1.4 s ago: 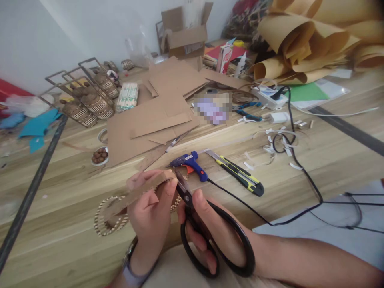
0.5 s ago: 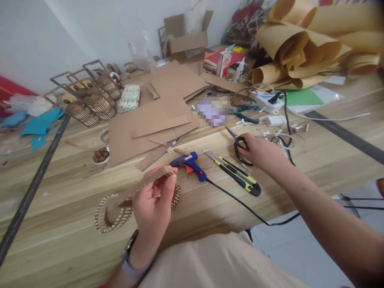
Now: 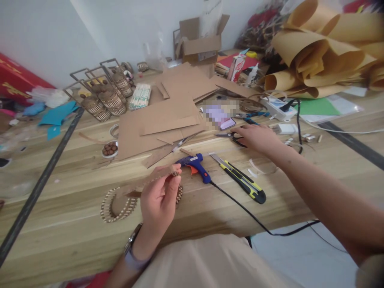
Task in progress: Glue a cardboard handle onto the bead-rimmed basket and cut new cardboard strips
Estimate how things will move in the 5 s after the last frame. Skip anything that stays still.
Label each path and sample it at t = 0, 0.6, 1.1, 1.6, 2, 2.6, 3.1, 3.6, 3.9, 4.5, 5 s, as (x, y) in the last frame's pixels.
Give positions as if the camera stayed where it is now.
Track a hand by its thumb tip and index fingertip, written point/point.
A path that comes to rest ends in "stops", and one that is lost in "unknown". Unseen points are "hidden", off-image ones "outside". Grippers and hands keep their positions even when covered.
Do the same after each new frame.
blue hot glue gun: (196, 164) (196, 164) (201, 168) (233, 168) (235, 179) (225, 184) (224, 184) (220, 183) (219, 183) stops
bead-rimmed basket with cardboard handle: (168, 180) (167, 180) (165, 180) (168, 180) (169, 182) (174, 192) stops
left hand: (176, 176)/(180, 169) (174, 179)/(180, 175) (174, 178)/(180, 171) (174, 178)/(179, 171) (174, 180)/(177, 174) (173, 180)/(174, 175) (170, 181)/(169, 173) (169, 181)/(170, 175) (169, 181)/(171, 176) (169, 182)/(171, 176) (170, 181)/(168, 175)
right hand: (239, 139)/(231, 132) (207, 156)/(213, 158) (210, 180)/(208, 173) (221, 176)/(229, 185) (219, 189)/(220, 192) (210, 194)/(213, 197) (208, 194)/(213, 198) (205, 192)/(205, 193) (205, 192)/(202, 191) (206, 190)/(202, 191) (201, 190)/(203, 191)

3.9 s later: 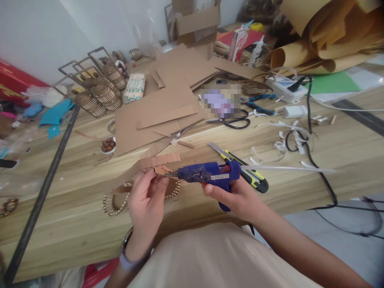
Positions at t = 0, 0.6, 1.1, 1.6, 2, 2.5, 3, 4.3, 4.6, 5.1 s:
left hand: (164, 175)/(165, 170) (164, 176)/(166, 170) (164, 175)/(162, 170) (164, 176)/(159, 171) (164, 175)/(161, 171) (163, 176)/(162, 172) (164, 177)/(161, 172) (164, 175)/(163, 171) (164, 175)/(162, 171) (165, 176)/(157, 172)
right hand: (199, 185)/(198, 184) (199, 184)/(198, 184) (195, 184)/(198, 184) (198, 187)/(203, 189) (196, 188)/(198, 192) (195, 189)/(196, 190) (193, 187)/(195, 188) (198, 186)/(197, 184) (196, 187)/(200, 189) (193, 187)/(195, 189)

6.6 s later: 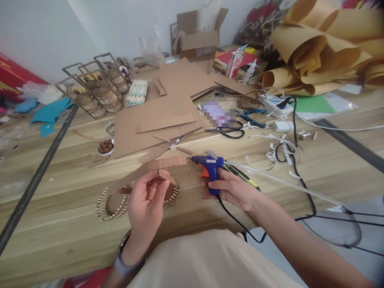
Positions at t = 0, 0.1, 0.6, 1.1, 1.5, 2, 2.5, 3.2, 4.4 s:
blue hot glue gun: (211, 168) (205, 170) (191, 184) stops
bead-rimmed basket with cardboard handle: (169, 189) (170, 189) (165, 188) (162, 185) (164, 185) (163, 185) (162, 186) (154, 188) (142, 192)
left hand: (168, 178)/(162, 173) (168, 178)/(162, 173) (168, 178)/(164, 174) (168, 180)/(168, 174) (169, 180)/(169, 174) (171, 180)/(169, 173) (171, 180)/(170, 178) (150, 202)/(155, 196) (119, 172)/(126, 161)
right hand: (207, 184)/(206, 173) (202, 184)/(202, 179) (180, 169)/(166, 158) (176, 171)/(169, 169) (173, 176)/(166, 173) (169, 180)/(163, 173) (168, 178)/(163, 175) (174, 173)/(167, 171) (164, 185)/(169, 182)

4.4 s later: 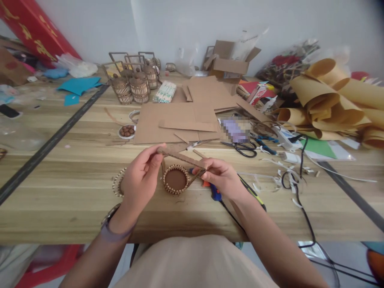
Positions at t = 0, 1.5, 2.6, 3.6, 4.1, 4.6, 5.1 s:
bead-rimmed basket with cardboard handle: (176, 176) (180, 164) (185, 165) (183, 169) (183, 170) (184, 175) (180, 180)
left hand: (161, 153)/(164, 146) (199, 174)/(200, 175) (210, 165)/(213, 176) (204, 173)/(205, 171) (204, 174)/(205, 171) (190, 187)/(194, 180) (163, 167)/(167, 160)
right hand: (199, 174)/(199, 175) (199, 178)/(199, 177) (205, 173)/(203, 172) (205, 172)/(202, 171) (203, 167)/(201, 172) (215, 166)/(213, 166) (203, 166)/(201, 165)

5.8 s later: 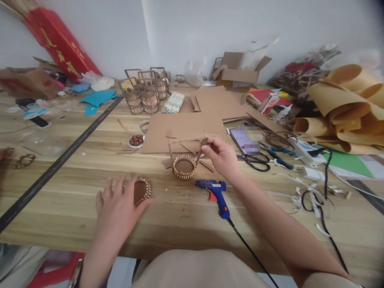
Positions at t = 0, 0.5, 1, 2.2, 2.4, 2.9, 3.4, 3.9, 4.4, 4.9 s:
bead-rimmed basket with cardboard handle: (184, 164) (185, 164) (190, 157) (186, 159) (185, 158) (186, 162) stops
round bead-rimmed cardboard tray: (138, 192) (165, 195) (190, 168) (186, 158) stops
left hand: (144, 192)/(134, 179) (157, 205)/(161, 205) (184, 181)/(188, 182) (180, 168)/(169, 151) (181, 169)/(170, 147) (181, 166)/(174, 152) (183, 178)/(174, 143) (186, 172)/(183, 154) (187, 175)/(183, 155) (190, 174)/(181, 148)
right hand: (201, 147)/(199, 146) (202, 149)/(200, 145) (203, 150)/(201, 146) (195, 167)/(196, 149) (195, 167)/(195, 151) (196, 165)/(197, 152) (187, 173)/(186, 164) (190, 169)/(189, 169) stops

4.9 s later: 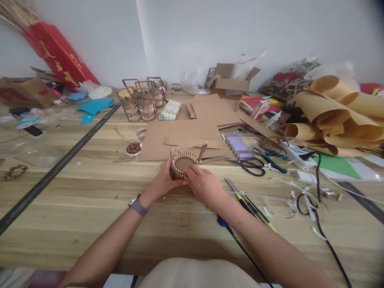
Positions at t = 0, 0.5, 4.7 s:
right hand: (189, 177)/(185, 176) (196, 175)/(198, 156) unknown

